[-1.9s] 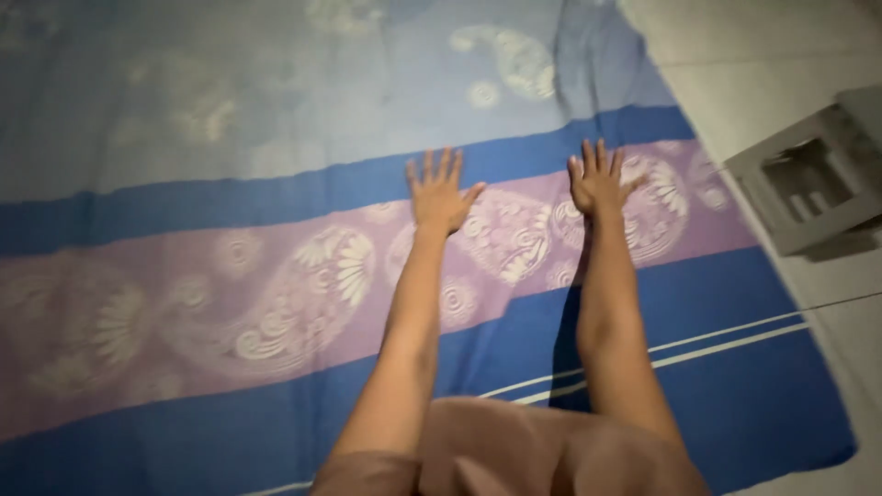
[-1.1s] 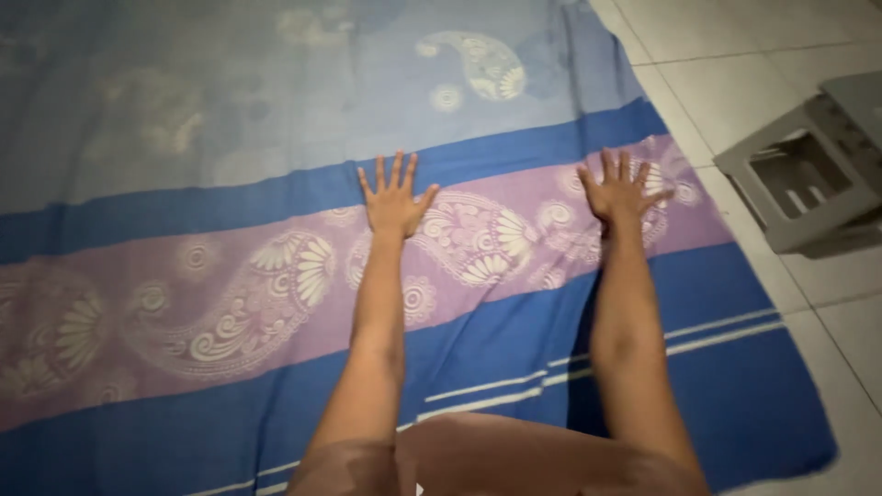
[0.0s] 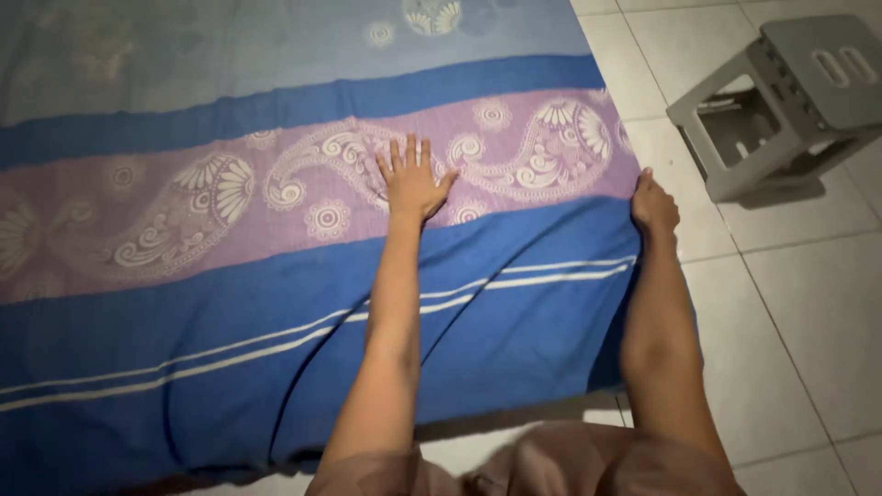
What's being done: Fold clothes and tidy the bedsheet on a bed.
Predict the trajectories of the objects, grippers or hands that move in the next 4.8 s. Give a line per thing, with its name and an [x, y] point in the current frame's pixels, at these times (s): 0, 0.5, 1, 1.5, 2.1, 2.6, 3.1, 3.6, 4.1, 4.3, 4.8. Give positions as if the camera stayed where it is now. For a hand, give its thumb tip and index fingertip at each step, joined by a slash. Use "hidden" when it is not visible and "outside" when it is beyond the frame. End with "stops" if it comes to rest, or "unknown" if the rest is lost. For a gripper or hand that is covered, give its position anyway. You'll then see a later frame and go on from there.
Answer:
blue and purple paisley bedsheet: [331, 165] [336, 151] [337, 162] [327, 168] [320, 199] [295, 219] [234, 237] [207, 237] [167, 217] [153, 216] [122, 195]
left hand: [460, 170]/[423, 135] [474, 184]/[432, 139] [486, 225]/[435, 176] [508, 241]/[473, 195] [528, 307]/[485, 238] [435, 298]/[392, 258] [302, 311]/[274, 289] [210, 328]/[190, 315] [97, 340]/[29, 327] [55, 333]/[6, 324] outside
right hand: [647, 167]/[644, 179] [663, 197]/[663, 207] [664, 209]/[671, 223] [660, 235]/[669, 242] [608, 250]/[637, 218] [508, 271]/[528, 228] [411, 274]/[433, 231] [331, 272]/[362, 244] [269, 279]/[308, 244] [194, 268]/[217, 219] [176, 253]/[215, 214]

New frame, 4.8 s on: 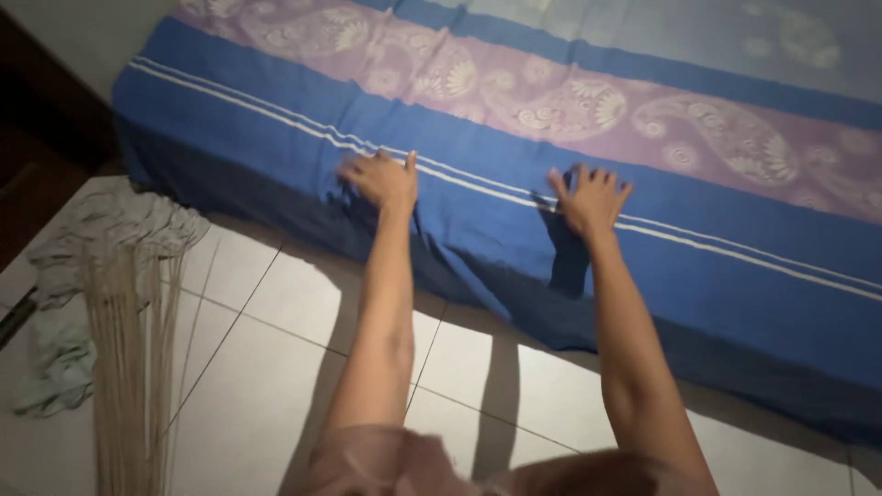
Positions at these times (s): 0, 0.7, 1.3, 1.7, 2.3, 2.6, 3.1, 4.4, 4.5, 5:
blue and purple paisley bedsheet: [537, 124] [541, 128] [526, 120] [519, 113] [521, 108] [513, 100] [507, 86] [466, 70] [462, 63] [456, 59]
left hand: [418, 155]/[380, 145] [451, 184]/[419, 133] [360, 115]/[344, 91] [355, 91]/[321, 99] [330, 84]/[310, 62] [338, 94]/[314, 65] [301, 59]/[275, 59] [201, 46]/[207, 62] [205, 42]/[205, 60] [202, 33]/[205, 35]
right hand: [548, 178]/[573, 164] [493, 173]/[519, 141] [493, 170]/[522, 142] [417, 143]/[447, 113] [376, 140]/[397, 110] [353, 138]/[367, 104] [349, 125]/[358, 92] [257, 63]/[267, 34] [263, 55]/[279, 26] [269, 29]/[286, 8]

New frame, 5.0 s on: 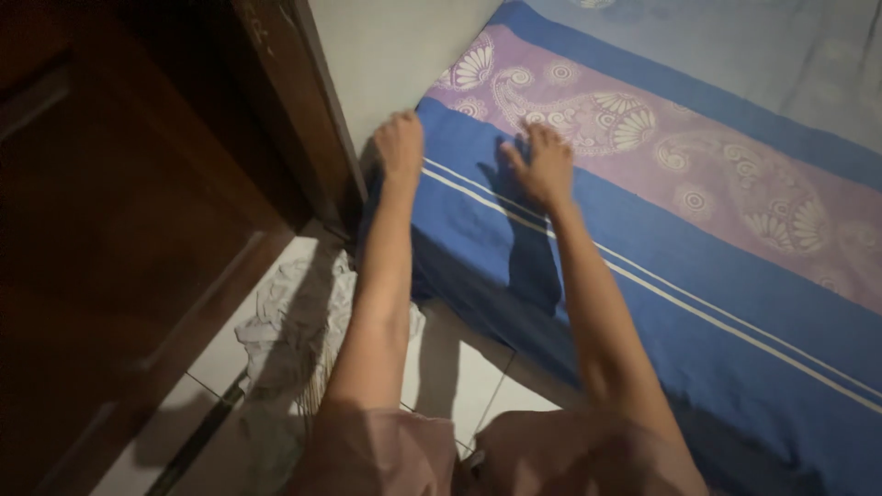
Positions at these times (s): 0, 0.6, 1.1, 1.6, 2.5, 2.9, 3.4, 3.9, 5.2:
blue and purple paisley bedsheet: [675, 186] [694, 203] [719, 230] [749, 244] stops
stick broom with orange handle: [314, 393] [314, 393] [314, 393] [314, 393] [314, 393] [314, 393] [343, 464] [393, 414] [798, 222]
left hand: [402, 127]/[402, 127] [407, 145]/[392, 154] [515, 197]/[482, 161] [510, 245]/[476, 199] [367, 435]/[298, 386] outside/[291, 484] outside [379, 433]/[312, 400] [809, 266]/[802, 251]
right hand: [503, 153]/[521, 124] [538, 183]/[560, 156] [647, 263]/[675, 239] [675, 274]/[702, 246] [532, 400]/[566, 349] [418, 462]/[444, 416] [406, 488]/[429, 439] outside [834, 364]/[847, 309]

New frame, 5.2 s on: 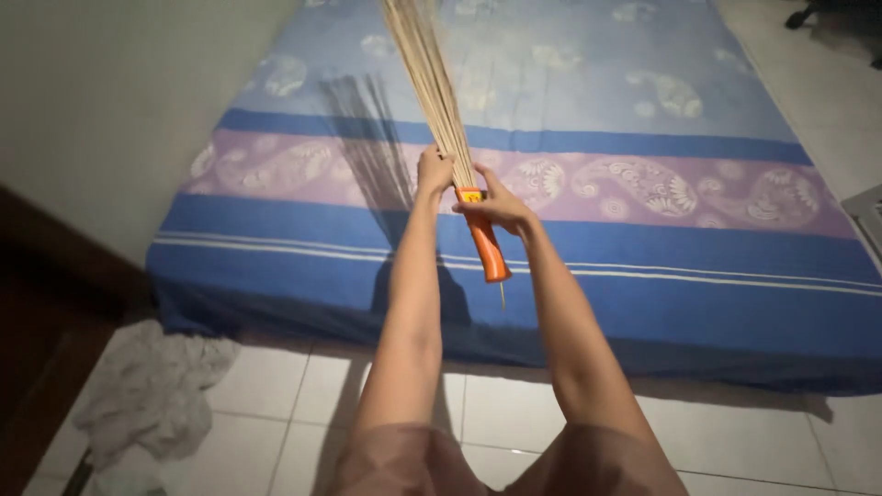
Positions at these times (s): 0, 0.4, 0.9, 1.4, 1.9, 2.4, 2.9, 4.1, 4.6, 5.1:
stick broom with orange handle: [444, 124] [475, 80] [479, 76] [541, 73] [697, 97] [512, 59] [629, 49] [636, 55] [602, 77] [695, 104]
left hand: [458, 149]/[454, 142] [439, 127]/[432, 96] [466, 153]/[451, 129] [493, 132]/[478, 113] [504, 135]/[482, 116] [514, 134]/[496, 104] [529, 112]/[510, 98] [537, 109]/[522, 90] [539, 128]/[528, 117] [493, 138]/[483, 119]
right hand: [461, 198]/[475, 165] [472, 147]/[494, 115] [507, 149]/[514, 134] [545, 126]/[555, 117] [667, 130]/[684, 134] [537, 117]/[544, 105] [610, 100]/[626, 94] [636, 104]/[642, 101] [599, 128]/[608, 133] [663, 150]/[679, 151]

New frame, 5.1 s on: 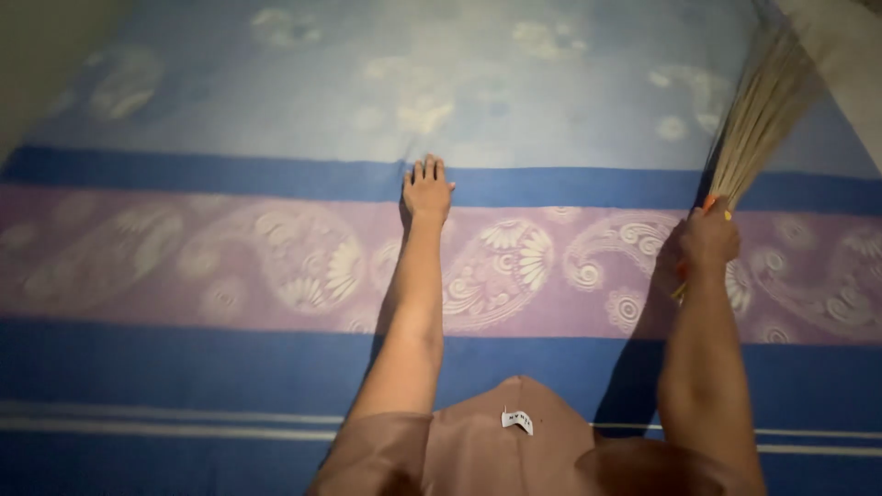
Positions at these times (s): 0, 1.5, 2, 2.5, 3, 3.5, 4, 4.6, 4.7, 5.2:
stick broom with orange handle: [744, 145] [375, 116] [269, 189] [277, 254] [788, 263] [584, 206] outside outside outside outside
left hand: [454, 181]/[438, 152] [339, 223]/[297, 190] [293, 208]/[290, 195] [232, 266]/[216, 246] [410, 306]/[368, 263] [550, 309]/[521, 264] [544, 294]/[527, 266] [597, 330]/[584, 298] [602, 332]/[589, 303] [539, 358]/[523, 329]
right hand: [690, 202]/[710, 200] [395, 194]/[403, 169] [341, 288]/[341, 262] [396, 323]/[386, 301] [737, 329]/[746, 332] [613, 298]/[625, 277] [861, 373]/[879, 367] outside outside [865, 428]/outside

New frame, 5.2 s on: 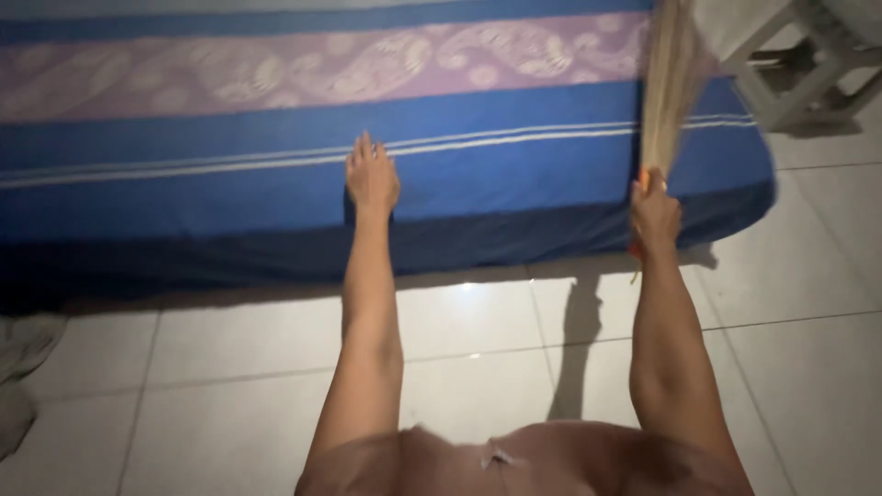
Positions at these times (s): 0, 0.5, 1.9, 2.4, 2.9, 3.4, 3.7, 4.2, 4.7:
stick broom with orange handle: [666, 103] [304, 136] [189, 67] [124, 97] [298, 55] [192, 90] [448, 57] [595, 76] [521, 49]
left hand: [397, 154]/[383, 133] [329, 150]/[307, 113] [57, 170]/[13, 146] [53, 173]/[8, 150] [118, 182]/[82, 160] [177, 152]/[143, 130] [278, 137]/[252, 114] [390, 129]/[370, 105] [413, 145]/[383, 121]
right hand: [632, 178]/[652, 160] [400, 239]/[391, 207] [267, 143]/[268, 122] [279, 150]/[256, 127] [329, 139]/[336, 127] [315, 169]/[297, 143] [484, 142]/[494, 123] [595, 152]/[614, 137] [543, 127]/[559, 112]

